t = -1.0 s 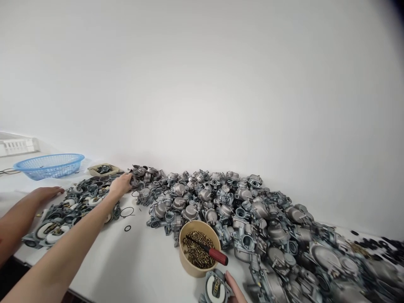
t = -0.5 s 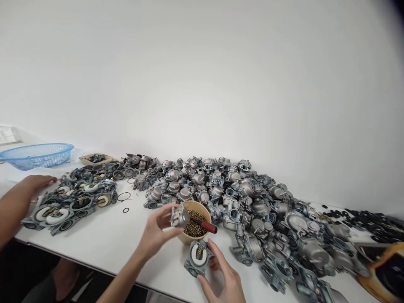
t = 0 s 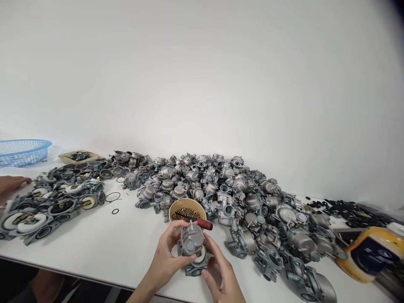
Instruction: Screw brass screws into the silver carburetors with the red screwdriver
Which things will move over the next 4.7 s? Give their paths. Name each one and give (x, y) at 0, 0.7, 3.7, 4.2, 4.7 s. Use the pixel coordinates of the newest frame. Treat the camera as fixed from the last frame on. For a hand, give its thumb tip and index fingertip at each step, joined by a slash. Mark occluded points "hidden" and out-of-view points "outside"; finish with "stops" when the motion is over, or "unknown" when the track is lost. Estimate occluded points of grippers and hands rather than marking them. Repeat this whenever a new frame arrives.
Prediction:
silver carburetor body with white float: (196, 263) (193, 264) (194, 263) (194, 264) (190, 254)
silver carburetor bowl cover: (192, 239) (199, 252) (204, 255) (202, 256) (200, 252)
left hand: (197, 255)/(188, 228) (198, 267)/(196, 242) (194, 248)/(201, 239) (191, 250)/(196, 237) (200, 277)/(197, 233)

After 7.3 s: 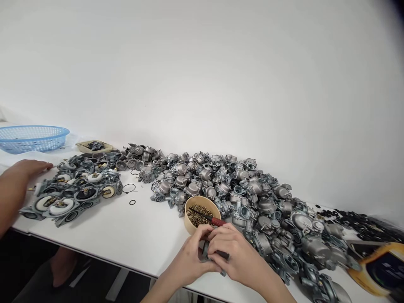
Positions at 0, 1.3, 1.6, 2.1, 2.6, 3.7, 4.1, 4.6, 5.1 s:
silver carburetor body with white float: (205, 250) (209, 253) (210, 251) (209, 254) stops
red-handled screwdriver: (211, 219) (212, 220) (212, 219) (235, 190) (223, 217) (220, 218) (220, 219) (223, 231) (219, 221)
left hand: (221, 272)/(216, 234) (225, 279)/(214, 232) (222, 276)/(214, 233) (219, 274)/(210, 233) (217, 274)/(205, 235) (218, 270)/(211, 233) (216, 272)/(208, 233) (222, 266)/(216, 243) (219, 270)/(208, 240)
right hand: (210, 252)/(210, 261) (223, 219)/(218, 216) (220, 225)/(215, 225) (249, 183)/(243, 175) (235, 205)/(233, 209) (232, 208)/(229, 212) (231, 209)/(228, 212) (236, 223)/(224, 222) (220, 215)/(224, 216)

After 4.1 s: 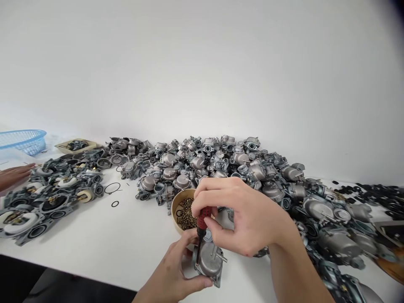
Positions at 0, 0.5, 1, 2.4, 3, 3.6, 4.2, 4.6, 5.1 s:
silver carburetor body with white float: (198, 259) (199, 265) (198, 261) (198, 262) (199, 267) (199, 269) (199, 268) (198, 265) (198, 261)
silver carburetor bowl cover: (211, 258) (213, 256) (209, 263) (210, 265) (211, 269) (211, 269) (210, 270) (210, 269) (211, 266)
red-handled screwdriver: (202, 227) (203, 249) (204, 229) (206, 242) (205, 242) (206, 244) (204, 247) (206, 246) (205, 236)
left hand: (207, 284)/(199, 233) (212, 279)/(206, 247) (209, 282)/(199, 241) (213, 290)/(203, 242) (214, 289)/(202, 237) (210, 286)/(200, 241) (213, 284)/(206, 241) (211, 284)/(203, 241) (214, 286)/(203, 236)
right hand: (209, 221)/(202, 229) (209, 255)/(185, 258) (190, 233)/(198, 232) (210, 248)/(185, 251) (203, 251)/(184, 245) (203, 255)/(196, 251) (203, 254)/(187, 261) (207, 257)/(182, 253) (203, 241)/(182, 236)

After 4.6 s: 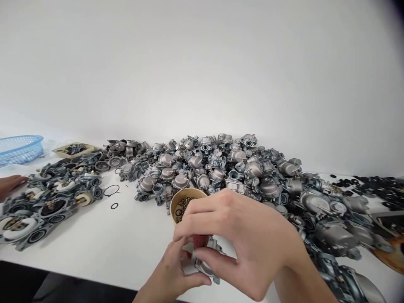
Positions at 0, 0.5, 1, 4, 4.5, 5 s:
red-handled screwdriver: (201, 242) (200, 233) (200, 227) (195, 254) (195, 254) (194, 242)
left hand: (211, 281)/(203, 239) (214, 282)/(202, 234) (213, 284)/(201, 231) unknown
right hand: (202, 253)/(177, 250) (198, 237)/(177, 234) (180, 246)/(192, 228) (166, 278)/(210, 265) (180, 256)/(198, 260) (197, 255)/(170, 238)

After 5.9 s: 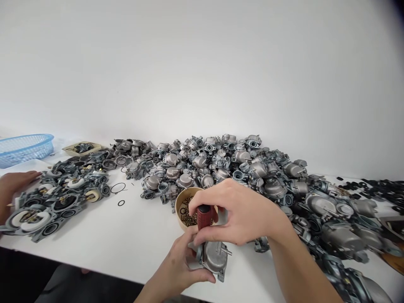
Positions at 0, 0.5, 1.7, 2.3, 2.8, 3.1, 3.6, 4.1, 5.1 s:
red-handled screwdriver: (205, 224) (212, 229) (205, 230) (203, 222) (207, 227) (206, 223) (206, 228) (207, 229) (209, 223)
right hand: (191, 241)/(192, 221) (178, 257)/(223, 227) (183, 254)/(203, 238) (196, 229)/(187, 228) (210, 234)/(185, 233) (193, 237)/(193, 228) (211, 230)/(182, 229) (206, 235)/(186, 226) (192, 233)/(205, 231)

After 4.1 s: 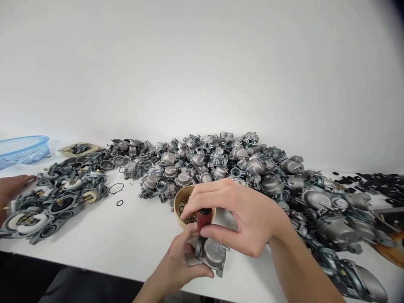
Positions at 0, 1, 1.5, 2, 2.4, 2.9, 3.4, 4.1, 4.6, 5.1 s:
red-handled screwdriver: (204, 225) (206, 219) (211, 224) (206, 221) (206, 219) (208, 216) (208, 212) (206, 205) (204, 201) (203, 200)
left hand: (214, 275)/(202, 227) (212, 273)/(202, 229) (216, 273)/(205, 225) (211, 274)/(201, 231) (210, 274)/(200, 235) (213, 274)/(202, 230) (215, 275)/(203, 228) stops
right hand: (203, 231)/(183, 223) (190, 229)/(202, 227) (204, 235)/(219, 231) (183, 233)/(210, 225) (188, 227)/(213, 224) (187, 222)/(210, 219) (188, 205)/(206, 205) (192, 192)/(204, 197) (192, 187)/(202, 195) (191, 186)/(202, 195)

